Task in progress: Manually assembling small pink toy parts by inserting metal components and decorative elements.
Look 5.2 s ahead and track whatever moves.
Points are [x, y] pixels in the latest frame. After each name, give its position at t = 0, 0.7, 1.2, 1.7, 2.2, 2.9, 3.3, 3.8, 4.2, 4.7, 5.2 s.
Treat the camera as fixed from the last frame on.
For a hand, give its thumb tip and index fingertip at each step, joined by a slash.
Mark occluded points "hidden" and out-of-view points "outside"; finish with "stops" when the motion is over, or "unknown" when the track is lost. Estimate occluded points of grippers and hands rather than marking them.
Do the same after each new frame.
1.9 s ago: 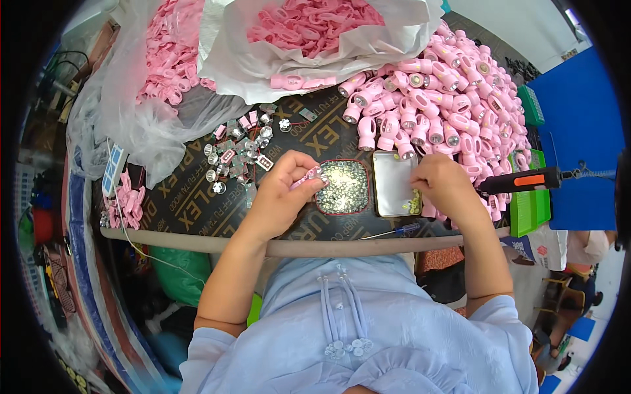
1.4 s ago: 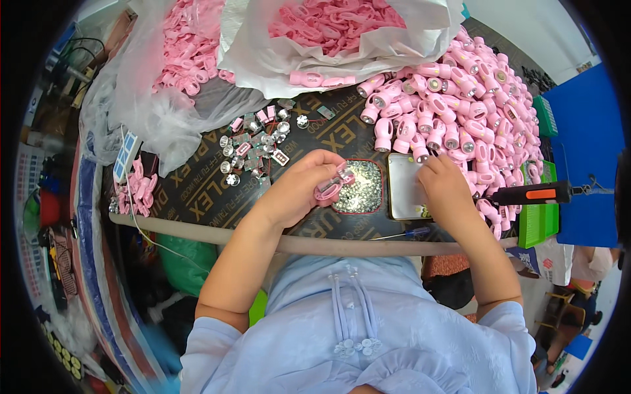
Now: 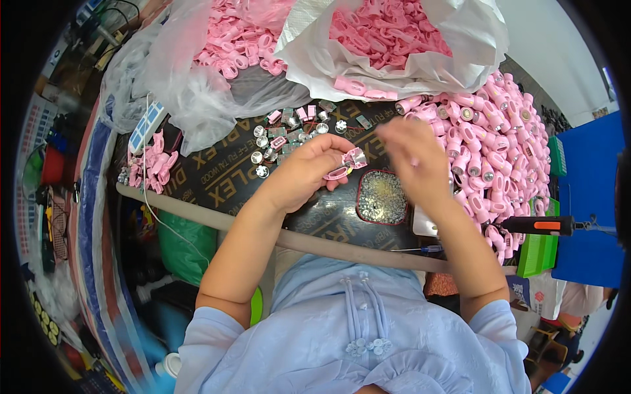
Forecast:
pink shell half with LED module: [346, 164] [329, 165] [333, 162] [354, 176] [353, 173] [354, 167] [352, 167] [352, 169] [362, 169] [408, 173] [413, 180]
pink slotted cover half: [380, 94] [378, 102] [393, 104] [357, 164] [354, 162] [355, 156] [353, 157] [353, 159] [362, 160] [411, 164] [417, 172]
tiny yellow button: [348, 170] [333, 173] [337, 170] [360, 178] [356, 176] [358, 169] [358, 170] [358, 172] [368, 172] [415, 177] [419, 184]
left hand: [343, 158]/[354, 153] [325, 182]/[329, 153] [330, 176]/[331, 146] [350, 179]/[347, 142] [345, 175]/[346, 141] [346, 169]/[346, 136] [344, 170]/[344, 138] [344, 171]/[344, 142] [356, 172]/[355, 140] [379, 207]/[380, 203] [371, 177]/[378, 172]
right hand: [389, 145]/[383, 129] [392, 103]/[390, 98] [402, 118]/[403, 99] [372, 185]/[370, 157] [370, 186]/[366, 154] [369, 177]/[366, 147] [371, 175]/[366, 150] [362, 181]/[363, 149] [371, 182]/[371, 153] [412, 188]/[419, 156] [417, 193]/[424, 163]

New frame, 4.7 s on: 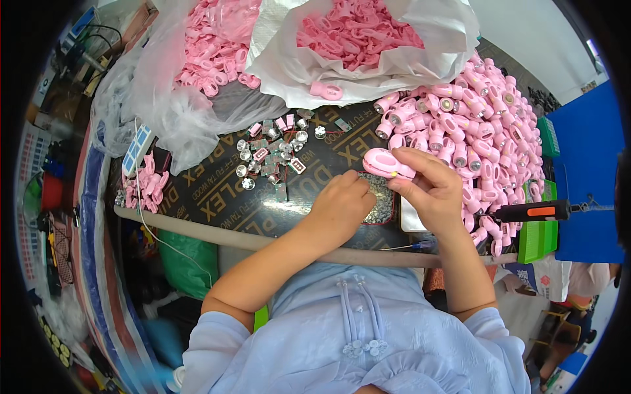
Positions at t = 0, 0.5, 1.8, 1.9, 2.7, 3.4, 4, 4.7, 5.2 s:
pink shell half with LED module: [386, 171] [392, 178] [387, 178] [388, 178] [368, 173] [495, 84] hidden hidden hidden
pink slotted cover half: [387, 163] [395, 169] [386, 169] [387, 169] [369, 166] [496, 80] hidden hidden hidden
green circuit board with wired LED: [343, 125] [343, 125] [343, 125] [343, 125] [343, 125] [343, 125] [338, 135] [355, 146] [357, 157]
left hand: [365, 208]/[365, 204] [351, 179]/[356, 174] [371, 182]/[378, 154] [371, 182]/[377, 154] [361, 165]/[367, 166] [348, 181]/[351, 170] [331, 144]/[329, 137] [341, 151]/[339, 140] [344, 171]/[335, 146]
right hand: [392, 186]/[395, 153] [399, 191]/[402, 159] [390, 186]/[397, 157] [390, 186]/[397, 157] [376, 167]/[375, 163] [493, 82]/[500, 72] [395, 187]/[398, 178] [364, 167]/[361, 148] [373, 163]/[365, 154]

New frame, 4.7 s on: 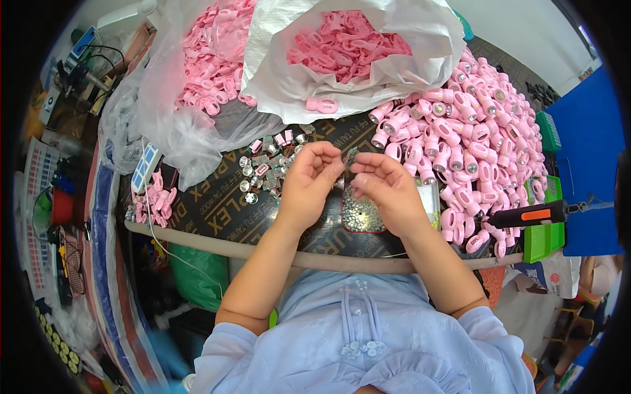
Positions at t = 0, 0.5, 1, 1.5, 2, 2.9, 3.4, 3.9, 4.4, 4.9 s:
green circuit board with wired LED: [349, 158] [351, 168] [282, 185] [202, 206] [198, 206] [189, 206] stops
LED module with pink battery holder: [307, 128] [307, 128] [307, 128] [296, 130] [318, 150] [354, 170] [352, 190] [344, 204] [360, 171] [351, 196]
pink base shell half: hidden hidden hidden hidden hidden hidden [245, 103] [246, 119] [335, 209] [354, 209]
left hand: [337, 163]/[334, 152] [341, 182]/[331, 159] [274, 186]/[271, 176] [198, 205]/[196, 197] [208, 189]/[198, 177] [320, 178]/[317, 172] [248, 110]/[243, 109] [244, 129]/[241, 128] [323, 207]/[327, 203] [343, 208]/[346, 201]
right hand: [359, 178]/[357, 159] [368, 173]/[361, 164] [361, 185]/[354, 171] [314, 139]/[303, 131] [336, 143]/[335, 140] [365, 180]/[364, 166] [366, 199]/[366, 184] [359, 213]/[356, 196] [371, 181]/[372, 164] [364, 206]/[360, 194]

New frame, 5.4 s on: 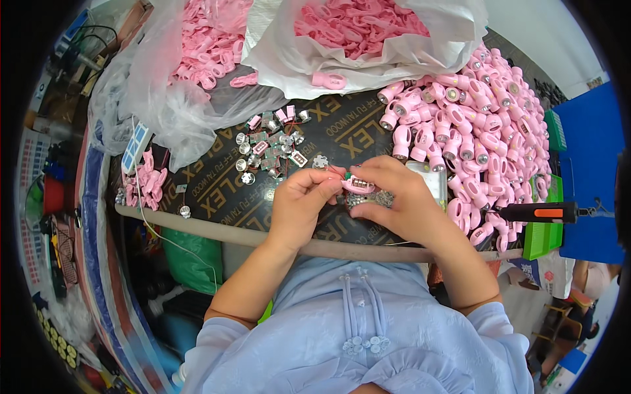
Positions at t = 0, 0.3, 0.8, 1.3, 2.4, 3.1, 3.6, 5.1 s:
LED module with pink battery holder: [358, 181] [363, 185] [329, 167] [347, 184] [344, 179] [342, 177] [342, 179] [358, 181]
pink base shell half: [355, 188] [360, 190] [329, 175] [335, 201] [332, 183] [331, 182] [334, 185] [350, 186]
left hand: [337, 184]/[340, 179] [341, 186]/[344, 178] [337, 182]/[339, 164] [337, 183]/[337, 161] [343, 188]/[345, 168] [339, 186]/[342, 170] [340, 192]/[341, 172] [347, 182]/[354, 169]
right hand: [357, 201]/[357, 175] [361, 196]/[364, 176] [358, 188]/[360, 169] [374, 174]/[369, 174] [361, 185]/[364, 177] [357, 182]/[360, 176] [357, 186]/[359, 176] [408, 196]/[408, 188]

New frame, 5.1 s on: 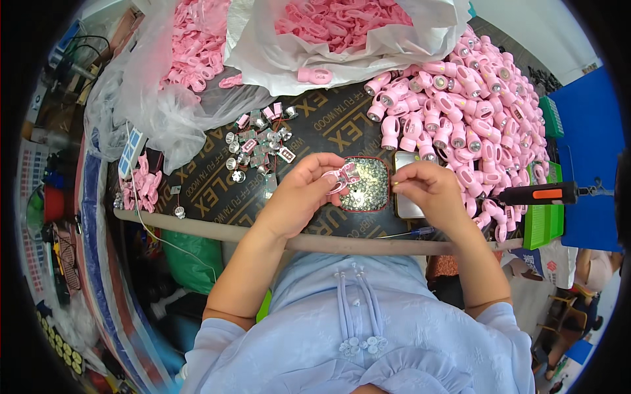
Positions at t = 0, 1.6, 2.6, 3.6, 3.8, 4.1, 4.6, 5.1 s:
pink slotted cover half: [314, 75] [314, 75] [314, 75] [314, 75] [314, 75] [314, 76] [331, 72] [332, 137]
LED module with pink battery holder: [347, 174] [341, 181] [327, 150] [316, 148] [312, 146] [312, 143] [292, 167] [297, 165]
pink base shell half: [339, 179] [337, 182] [320, 162] [308, 157] [305, 155] [306, 151] [296, 165] [303, 167]
tiny yellow button: [396, 183] hidden hidden hidden hidden [311, 156] [302, 170] [307, 172]
left hand: [336, 176]/[343, 162] [342, 175]/[347, 168] [312, 158]/[319, 148] [306, 155]/[310, 143] [301, 152]/[306, 141] [301, 154]/[304, 140] [300, 182]/[294, 154] [302, 183]/[297, 150]
right hand: [400, 188]/[399, 179] [359, 189]/[356, 181] [340, 170]/[331, 161] [342, 171]/[325, 154] [341, 166]/[320, 153] [334, 80]/[324, 69] [326, 76]/[315, 69] [342, 136]/[333, 115]

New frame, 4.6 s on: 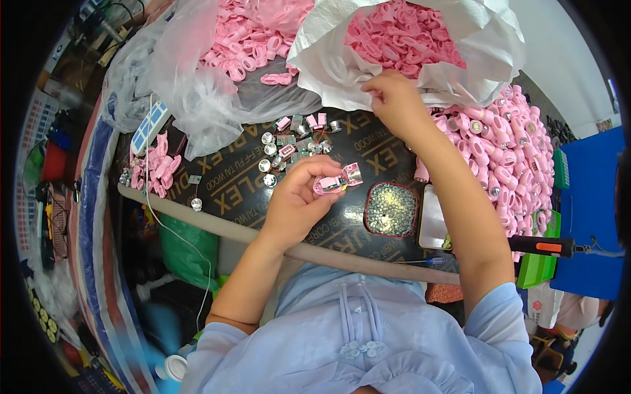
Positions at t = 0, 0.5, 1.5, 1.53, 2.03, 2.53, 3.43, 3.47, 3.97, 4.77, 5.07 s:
pink slotted cover half: [380, 95] [367, 158] [352, 183] [352, 183] [354, 174] [357, 176] [414, 184] [415, 184] [429, 189] [435, 187] [436, 191]
pink base shell half: [337, 181] [344, 184] [350, 193] [350, 193] [353, 184] [356, 184] [410, 192] [411, 192] [425, 196] [431, 195] [431, 198]
tiny yellow button: [343, 187] [347, 190] [354, 188] [355, 187] [358, 186] [363, 187] [418, 195] [419, 195] [431, 200] [436, 198] [437, 201]
left hand: [337, 198]/[339, 170] [340, 200]/[341, 167] [348, 199]/[347, 160] [347, 199]/[347, 159] [348, 187]/[348, 152] [353, 187]/[354, 154] [378, 200]/[385, 192] [380, 207]/[387, 201] [389, 214]/[395, 209] [392, 211]/[395, 207] [388, 199]/[389, 194]
right hand: [374, 97]/[366, 88] [377, 159]/[374, 137] [369, 198]/[365, 172] [369, 198]/[364, 173] [368, 196]/[362, 163] [368, 195]/[367, 163] [415, 202]/[424, 176] [417, 203]/[426, 176] [431, 205]/[440, 181] [435, 205]/[446, 180] [435, 208]/[446, 182]

